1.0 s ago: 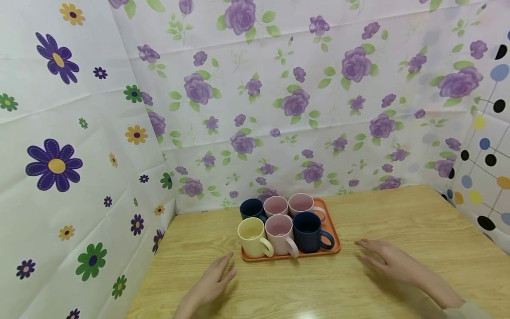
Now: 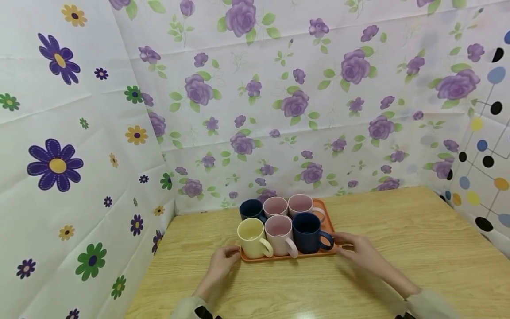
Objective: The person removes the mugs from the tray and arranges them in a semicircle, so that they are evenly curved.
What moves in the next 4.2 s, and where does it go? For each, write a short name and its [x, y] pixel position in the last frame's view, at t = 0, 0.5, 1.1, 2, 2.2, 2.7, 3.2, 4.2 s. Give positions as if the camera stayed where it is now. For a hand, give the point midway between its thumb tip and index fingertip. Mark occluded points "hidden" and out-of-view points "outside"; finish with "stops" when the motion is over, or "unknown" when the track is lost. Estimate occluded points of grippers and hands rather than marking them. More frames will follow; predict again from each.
dark blue mug: [308, 234] [307, 234] [310, 233] [312, 233] [313, 234] [313, 239] [311, 247] [291, 281]
right hand: [327, 239] [322, 236] [321, 240] [325, 239] [326, 240] [329, 245] [328, 251] [311, 278]

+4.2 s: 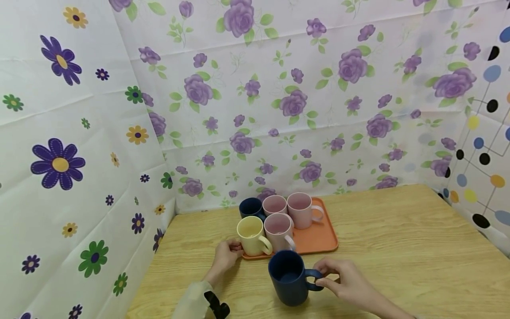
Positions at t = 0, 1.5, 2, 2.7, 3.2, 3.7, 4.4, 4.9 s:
dark blue mug: [289, 277] [255, 305] [239, 312] [230, 316] stops
right hand: [309, 274] [278, 303] [265, 313] [259, 315] [286, 245] [286, 245] [291, 244] [297, 249]

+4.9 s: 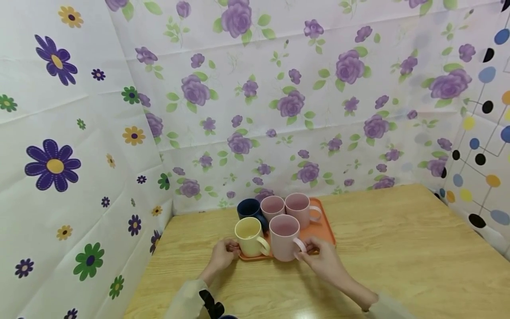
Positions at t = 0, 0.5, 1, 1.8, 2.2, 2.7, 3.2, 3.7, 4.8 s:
pink mug: [284, 237] [280, 245] [274, 256] [262, 277] [258, 284] [255, 287] [250, 294] stops
right hand: [295, 249] [294, 256] [291, 265] [283, 279] [278, 283] [275, 286] [270, 299] [268, 299] [261, 247]

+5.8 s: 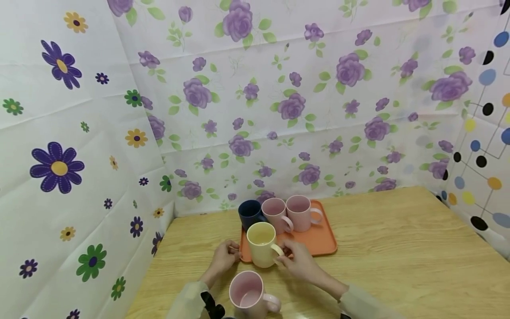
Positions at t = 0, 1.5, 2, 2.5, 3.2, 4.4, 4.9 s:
pale yellow mug: [262, 245] [281, 267] stops
pink mug: [299, 213] [299, 213] [299, 213] [299, 213] [299, 213] [309, 218] [308, 222]
right hand: [274, 254] [297, 276] [301, 263] [305, 244] [311, 220] [310, 227] [312, 228]

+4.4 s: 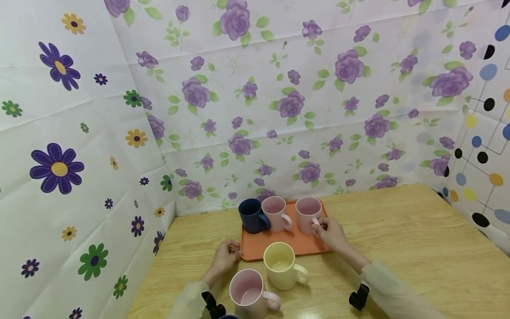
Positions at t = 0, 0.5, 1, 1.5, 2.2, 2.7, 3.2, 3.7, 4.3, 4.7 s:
pink mug: [309, 216] [307, 220] [307, 226] [313, 239] [321, 256] [322, 260] stops
right hand: [310, 225] [311, 227] [315, 233] [325, 244] [336, 264] [336, 267] [337, 268] [336, 274] [340, 265] [334, 250]

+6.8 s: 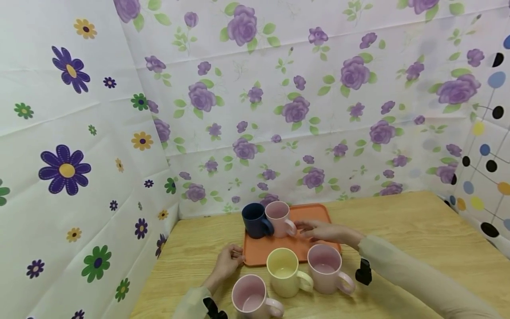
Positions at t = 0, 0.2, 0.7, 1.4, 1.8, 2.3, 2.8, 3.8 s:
pink mug: [278, 219] [278, 219] [286, 224] [300, 229] [305, 228] [317, 222] [329, 223] [358, 247]
right hand: [293, 227] [293, 228] [297, 235] [312, 229] [318, 227] [328, 222] [340, 225] [372, 251]

